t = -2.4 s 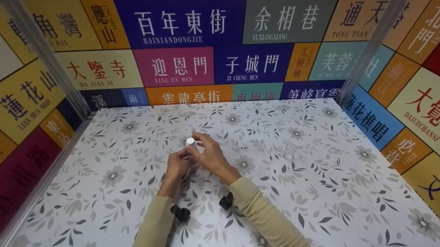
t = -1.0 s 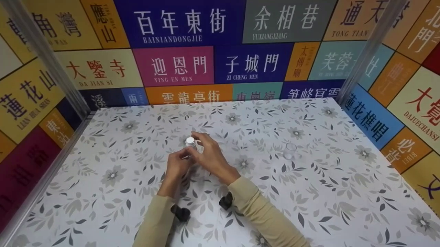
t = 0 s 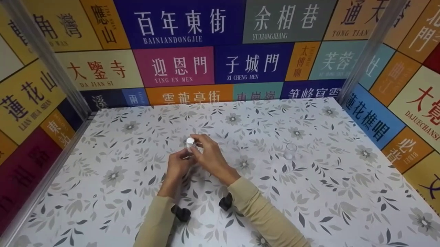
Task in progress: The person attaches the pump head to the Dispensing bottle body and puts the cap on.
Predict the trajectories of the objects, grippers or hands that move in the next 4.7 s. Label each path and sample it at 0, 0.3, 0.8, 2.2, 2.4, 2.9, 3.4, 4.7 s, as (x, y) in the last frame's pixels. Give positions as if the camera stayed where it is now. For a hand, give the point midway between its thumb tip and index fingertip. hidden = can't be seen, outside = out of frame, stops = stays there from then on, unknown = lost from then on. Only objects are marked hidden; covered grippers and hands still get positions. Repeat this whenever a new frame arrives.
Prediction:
right hand: (195, 139) (195, 139) (195, 139) (194, 140) (195, 141) (194, 141) (203, 139) (272, 133)

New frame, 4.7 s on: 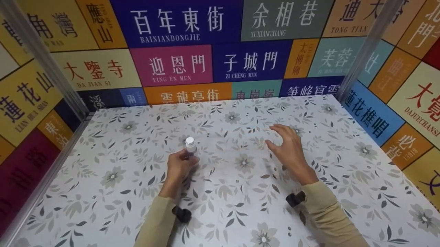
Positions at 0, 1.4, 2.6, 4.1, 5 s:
clear plastic cap: hidden (290, 148) (288, 146) (240, 130) (210, 129)
right hand: (272, 132) (293, 144) (288, 145) (244, 130) (218, 125)

